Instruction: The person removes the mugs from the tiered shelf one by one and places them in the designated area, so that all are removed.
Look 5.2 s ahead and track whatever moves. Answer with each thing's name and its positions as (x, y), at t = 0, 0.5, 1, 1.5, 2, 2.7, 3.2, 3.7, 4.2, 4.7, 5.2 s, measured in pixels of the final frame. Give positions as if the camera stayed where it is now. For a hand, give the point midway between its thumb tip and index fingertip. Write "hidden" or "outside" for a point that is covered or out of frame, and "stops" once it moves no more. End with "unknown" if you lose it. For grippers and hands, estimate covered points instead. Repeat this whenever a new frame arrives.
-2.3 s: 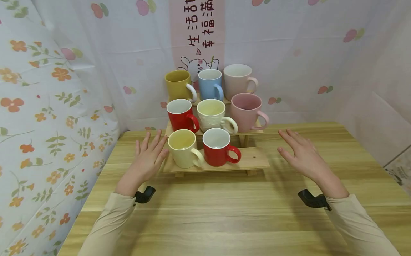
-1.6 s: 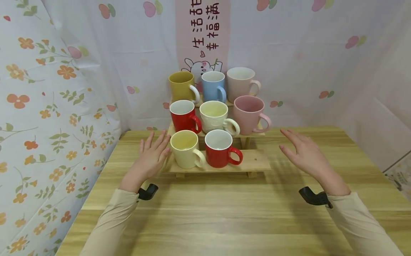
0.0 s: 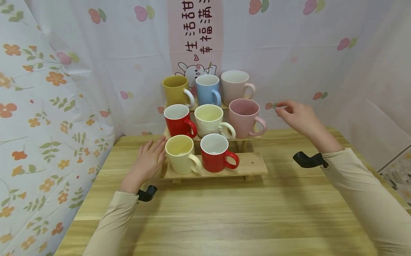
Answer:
pale pink mug with white interior: (235, 85) (235, 85) (235, 85) (235, 85) (235, 85) (235, 86) (235, 86) (250, 82) (265, 85) (269, 95) (267, 109)
right hand: (278, 107) (269, 103) (267, 98) (263, 91) (258, 88) (252, 89) (254, 89) (268, 85) (282, 89) (285, 100) (281, 115)

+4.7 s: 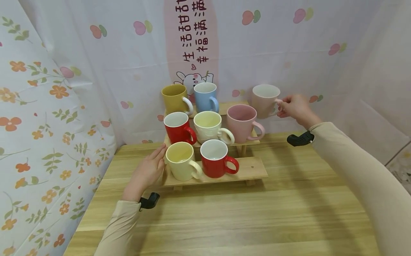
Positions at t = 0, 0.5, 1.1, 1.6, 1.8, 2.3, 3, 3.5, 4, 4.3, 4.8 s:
pale pink mug with white interior: (265, 100) (263, 114) (260, 125) (256, 130) stops
right hand: (281, 104) (277, 119) (271, 132) (266, 136) (265, 136) (265, 137) (263, 137) (268, 132) (271, 124) (269, 119) (265, 109)

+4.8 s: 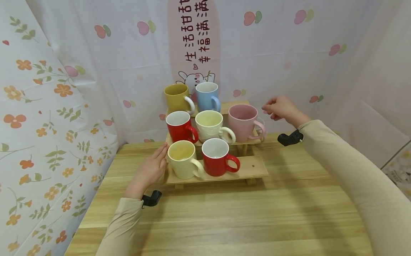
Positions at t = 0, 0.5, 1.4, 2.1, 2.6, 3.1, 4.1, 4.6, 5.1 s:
light blue mug: (207, 97) (207, 97) (207, 97) (207, 97) (207, 97) (207, 96) (213, 92) (225, 88) (241, 86)
right hand: (266, 108) (259, 101) (239, 95) (228, 96) (217, 99) (216, 102) (224, 96) (237, 92) (252, 91)

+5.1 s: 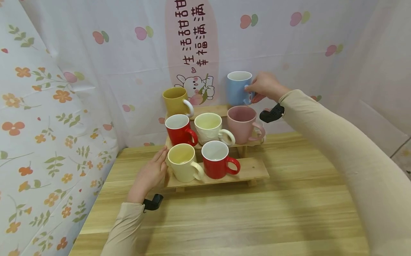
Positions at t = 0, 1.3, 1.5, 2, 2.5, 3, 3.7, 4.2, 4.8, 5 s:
light blue mug: (239, 88) (276, 101) (279, 104) (279, 116) (274, 125) (271, 131) stops
right hand: (250, 93) (286, 106) (289, 109) (288, 123) (283, 132) (280, 138) (279, 141) (281, 139) (283, 129) (282, 125)

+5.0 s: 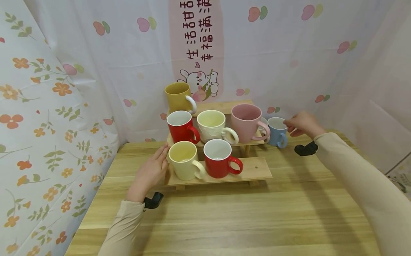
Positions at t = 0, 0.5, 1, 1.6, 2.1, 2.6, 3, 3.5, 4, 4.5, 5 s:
right hand: (288, 125) (285, 116) (281, 109) (269, 100) (257, 95) (242, 92) (234, 92) (223, 96) (212, 97) (199, 100) (192, 105)

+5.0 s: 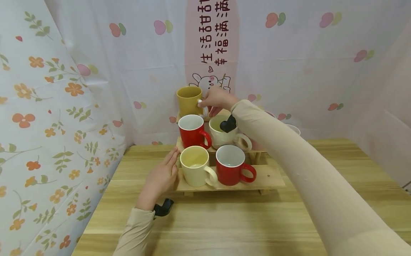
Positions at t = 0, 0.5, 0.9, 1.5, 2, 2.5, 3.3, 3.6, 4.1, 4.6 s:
mustard yellow mug with white handle: (190, 100) (190, 100) (193, 100) (203, 95) (219, 89) (235, 88) (259, 90) (267, 91) (283, 95) (298, 100)
right hand: (204, 109) (203, 108) (206, 105) (217, 98) (234, 92) (251, 93) (274, 96) (282, 97) (298, 100) (313, 106)

